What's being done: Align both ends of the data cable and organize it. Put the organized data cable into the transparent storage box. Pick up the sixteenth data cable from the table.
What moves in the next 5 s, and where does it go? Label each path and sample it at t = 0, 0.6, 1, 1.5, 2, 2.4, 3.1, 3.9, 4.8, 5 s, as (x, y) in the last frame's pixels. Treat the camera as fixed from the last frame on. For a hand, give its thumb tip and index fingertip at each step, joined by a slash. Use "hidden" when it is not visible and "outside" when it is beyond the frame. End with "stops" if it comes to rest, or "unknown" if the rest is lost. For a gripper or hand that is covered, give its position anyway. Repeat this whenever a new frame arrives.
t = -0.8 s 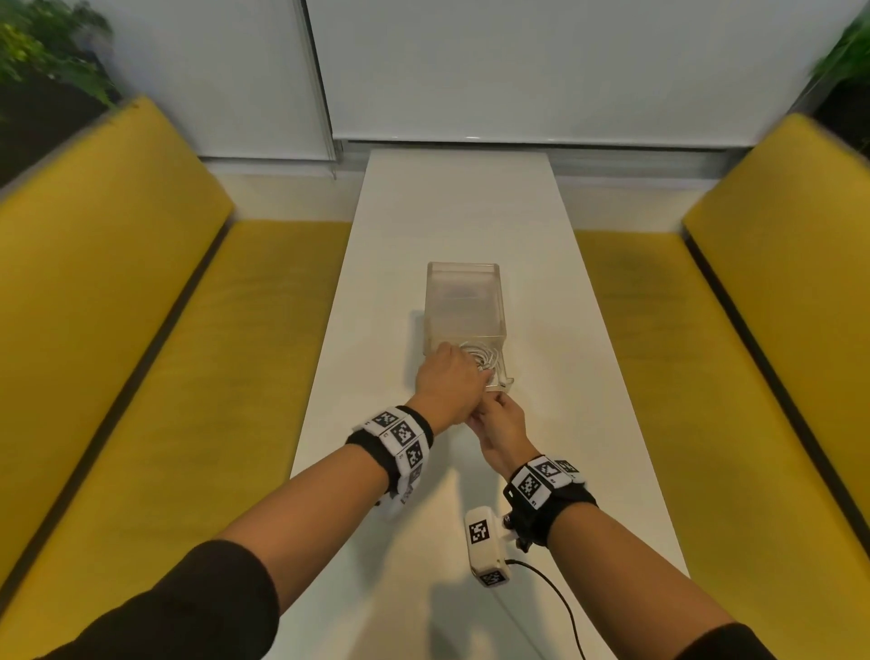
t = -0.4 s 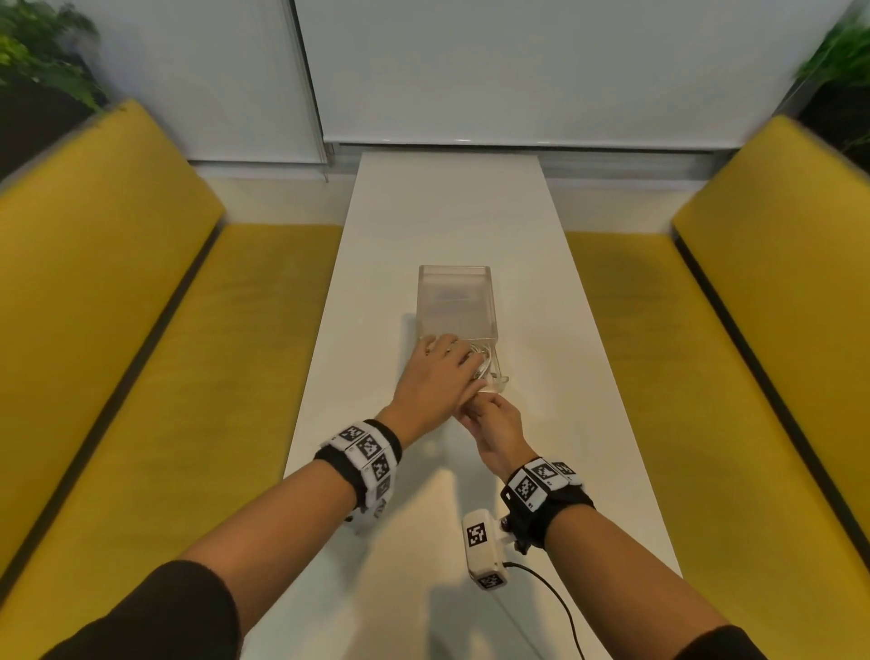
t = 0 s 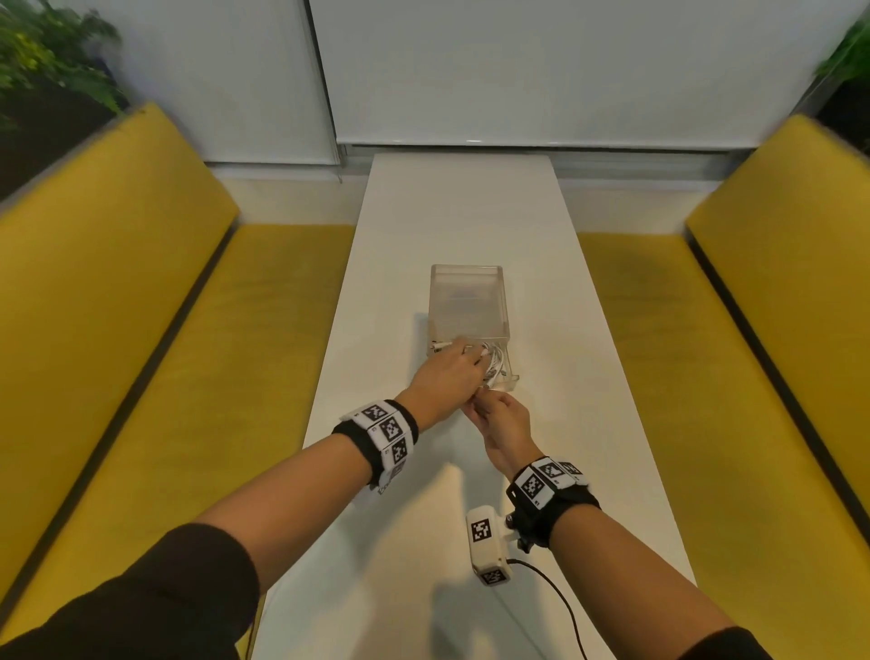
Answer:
coiled white data cable: (491, 362) (485, 366) (485, 361) (481, 360) (477, 361) (481, 360) (470, 349) stops
left hand: (473, 372)/(492, 351) (464, 368)/(481, 351) (452, 362)/(463, 354) (483, 381)/(471, 359) (475, 386)/(454, 354) (476, 378)/(462, 351) (484, 380)/(482, 374) (484, 372)/(488, 374) unknown

